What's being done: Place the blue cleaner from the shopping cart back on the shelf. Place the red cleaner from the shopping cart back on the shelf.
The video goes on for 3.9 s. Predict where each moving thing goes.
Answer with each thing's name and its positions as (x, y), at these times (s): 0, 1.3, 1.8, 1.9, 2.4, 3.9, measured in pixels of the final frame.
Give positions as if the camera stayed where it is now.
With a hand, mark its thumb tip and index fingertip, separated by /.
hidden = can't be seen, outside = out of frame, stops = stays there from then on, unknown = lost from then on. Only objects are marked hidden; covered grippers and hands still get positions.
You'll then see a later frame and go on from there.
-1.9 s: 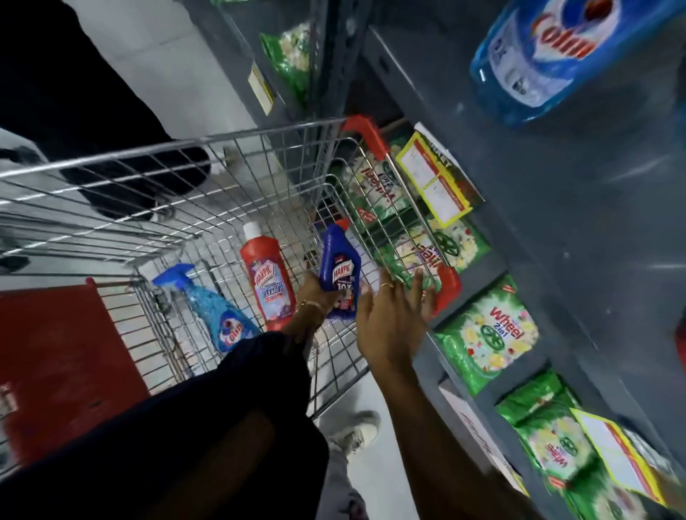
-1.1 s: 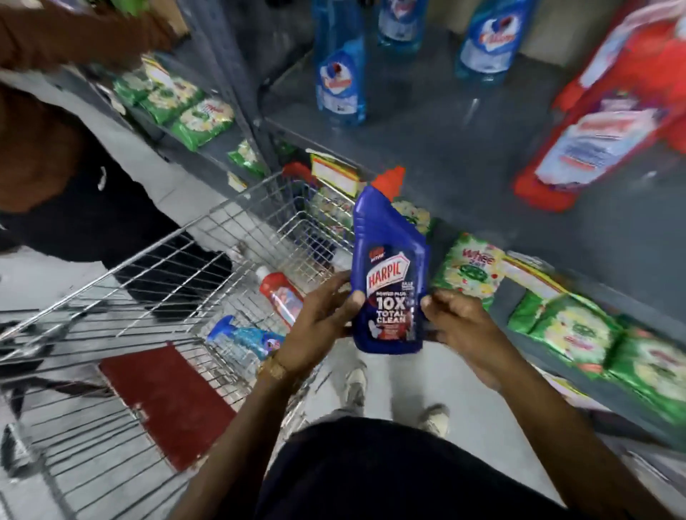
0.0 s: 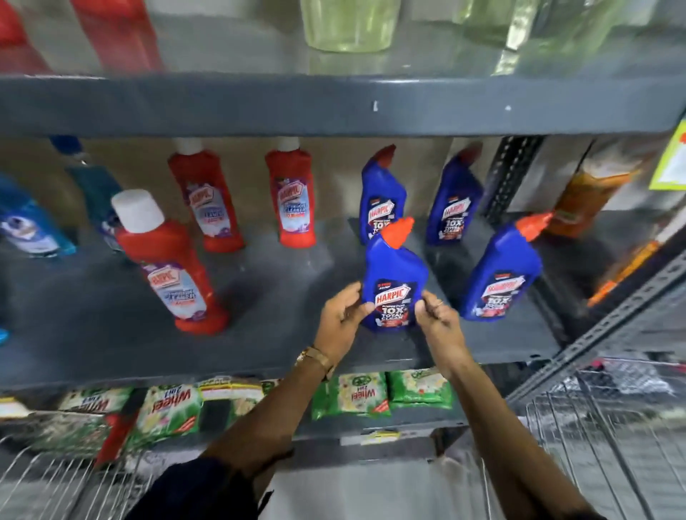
red Harpic bathroom cleaner bottle: outside outside outside outside outside (297, 259)
left hand: (369, 304)/(371, 288) outside outside outside outside (280, 294)/(281, 282)
right hand: (414, 304)/(407, 291) outside outside outside outside (314, 288)/(310, 270)

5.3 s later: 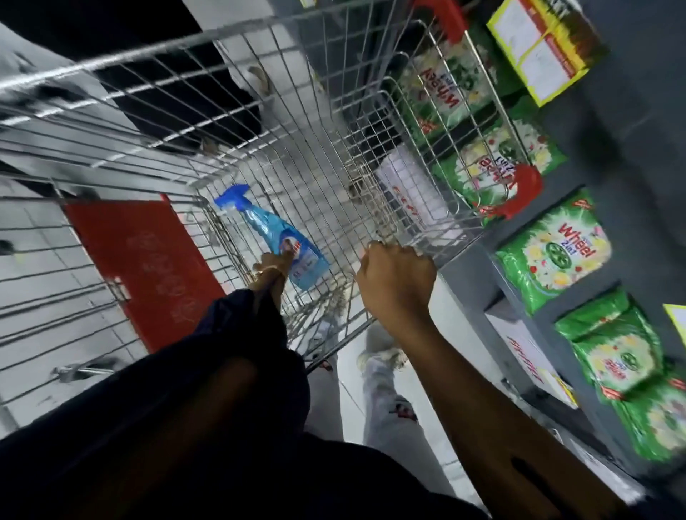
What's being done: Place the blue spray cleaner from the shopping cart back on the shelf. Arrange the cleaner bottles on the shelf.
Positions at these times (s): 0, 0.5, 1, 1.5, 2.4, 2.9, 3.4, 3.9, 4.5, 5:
light blue Colin spray bottle: (281, 239) (290, 237) (421, 174) outside outside outside outside outside outside outside
left hand: (291, 248)/(292, 259) (303, 249)/(296, 256) (412, 258)/(393, 201) (655, 334)/outside outside outside outside outside outside outside
right hand: (365, 254)/(372, 257) (363, 243)/(367, 254) (477, 233)/(458, 204) outside/(682, 325) outside outside outside outside outside outside

